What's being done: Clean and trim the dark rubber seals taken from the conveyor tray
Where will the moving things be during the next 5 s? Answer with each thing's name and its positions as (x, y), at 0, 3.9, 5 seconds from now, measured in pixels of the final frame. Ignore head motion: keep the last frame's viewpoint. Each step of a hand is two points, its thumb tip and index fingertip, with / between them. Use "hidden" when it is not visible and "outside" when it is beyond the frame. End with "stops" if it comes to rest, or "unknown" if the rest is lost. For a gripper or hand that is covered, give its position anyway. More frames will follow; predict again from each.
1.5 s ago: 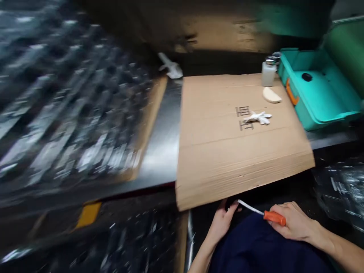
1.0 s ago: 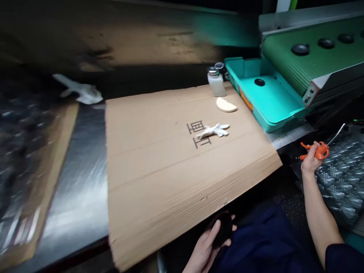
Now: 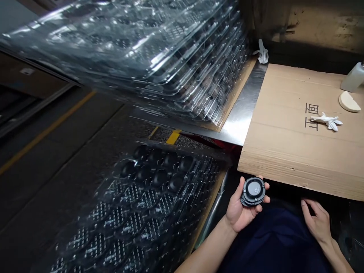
left hand: (245, 176)/(262, 178) outside outside
right hand: (304, 204)/(302, 200) (319, 189)/(311, 189) (324, 111)/(325, 106)

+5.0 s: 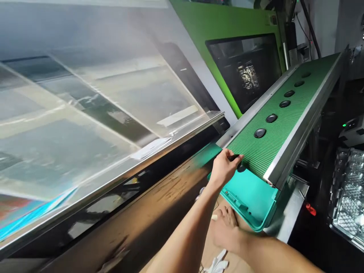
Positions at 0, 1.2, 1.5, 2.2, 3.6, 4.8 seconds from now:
dark round rubber seal: (234, 158) outside outside outside outside outside
cream half-round sponge: (214, 217) (174, 257) (182, 238) (209, 231) stops
white wiping glove: (217, 264) (217, 264) (217, 264) outside (177, 266) hidden
left hand: (243, 157)/(234, 158) (166, 270)/(177, 252) outside/(177, 252) outside/(172, 253) outside/(179, 267) outside
right hand: (214, 233)/(212, 226) outside/(174, 265) (185, 247)/(183, 238) outside (176, 267)/(177, 267) (184, 268)/(187, 270)

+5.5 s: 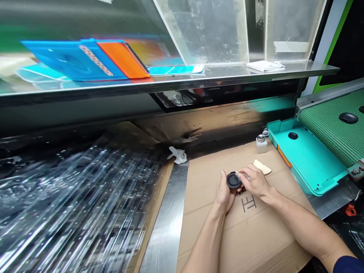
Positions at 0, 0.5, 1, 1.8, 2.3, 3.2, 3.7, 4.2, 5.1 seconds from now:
dark round rubber seal: (233, 180) (234, 185) (230, 179) (233, 179) (237, 181) (235, 181) (231, 179) (226, 175) (228, 174)
cream half-round sponge: (262, 167) (262, 167) (262, 167) (262, 167) (262, 167) (262, 167) (262, 167) (256, 167) (248, 169)
white wiping glove: (239, 175) hidden hidden (242, 173) (238, 173) hidden hidden (247, 201) (247, 201)
left hand: (227, 169)/(239, 178) (221, 171)/(239, 177) (221, 171)/(237, 175) (223, 170)/(239, 172) (234, 172)/(240, 174) (231, 170)/(235, 179) (224, 170)/(234, 173) (218, 171)/(229, 167) (221, 171)/(227, 164)
right hand: (240, 174)/(238, 174) (235, 178)/(232, 180) (233, 188)/(228, 187) (246, 171)/(241, 170) (241, 174)/(237, 173) (241, 176)/(237, 177) (232, 194)/(229, 195) (254, 170)/(255, 163) (245, 172)/(246, 168)

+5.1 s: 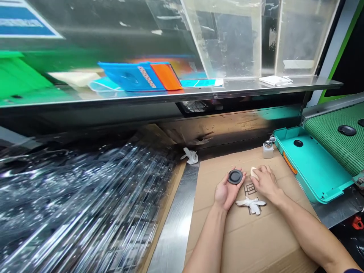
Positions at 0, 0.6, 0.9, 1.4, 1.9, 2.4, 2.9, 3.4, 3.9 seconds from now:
dark round rubber seal: (235, 177) (234, 179) (242, 179) (239, 184) (242, 187) (247, 188) (239, 181) (227, 178) (230, 178)
white wiping glove: (252, 205) (243, 179) hidden hidden hidden hidden hidden (253, 197) (253, 197)
left hand: (229, 174)/(234, 167) (225, 174)/(238, 171) (235, 174)/(247, 174) (232, 176)/(244, 175) (240, 180)/(246, 181) (244, 179)/(250, 186) (233, 175)/(242, 174) (239, 176)/(217, 168) (237, 175)/(225, 167)
right hand: (252, 175)/(252, 172) (244, 180)/(242, 181) (244, 181)/(242, 182) (255, 169)/(252, 171) (247, 180)/(243, 180) (247, 181)/(246, 183) (241, 187)/(237, 187) (250, 177)/(251, 178) (253, 178)/(254, 174)

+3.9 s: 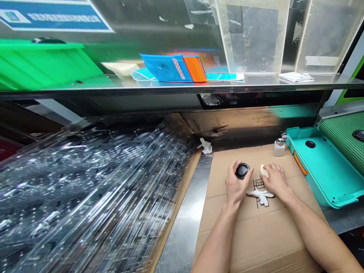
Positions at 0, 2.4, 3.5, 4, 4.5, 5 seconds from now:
dark round rubber seal: (242, 171) hidden (237, 222) stops
dark round rubber seal: (359, 135) (294, 150) (239, 170) (244, 170) (244, 169) (246, 175)
cream half-round sponge: (264, 171) (270, 165) (274, 165) stops
white wiping glove: (261, 196) (261, 196) (246, 171) (242, 172) (257, 175) (254, 173)
left hand: (248, 169)/(238, 160) (290, 150)/(284, 145) (237, 165)/(243, 160) (243, 166)/(249, 163) (240, 164)/(248, 163) (245, 164)/(251, 169)
right hand: (263, 174)/(264, 170) (260, 171)/(262, 168) (244, 171)/(243, 168) (246, 171)/(246, 172) (256, 168)/(257, 171) (250, 173)/(248, 171)

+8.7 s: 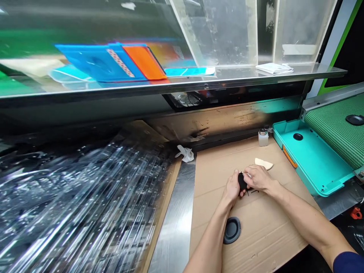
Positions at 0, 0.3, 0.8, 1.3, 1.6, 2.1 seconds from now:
dark round rubber seal: (242, 182) (240, 180) (229, 174) (232, 173) stops
cream half-round sponge: (263, 164) (263, 164) (259, 162) (239, 163) (239, 168) (236, 176)
left hand: (238, 168)/(247, 183) (235, 167)/(246, 177) (223, 168)/(237, 166) (227, 169)/(234, 165) stops
right hand: (244, 173)/(245, 176) (244, 173)/(245, 176) (258, 166)/(258, 159) (234, 177)/(234, 170) (235, 178)/(234, 171) (234, 182)/(233, 175)

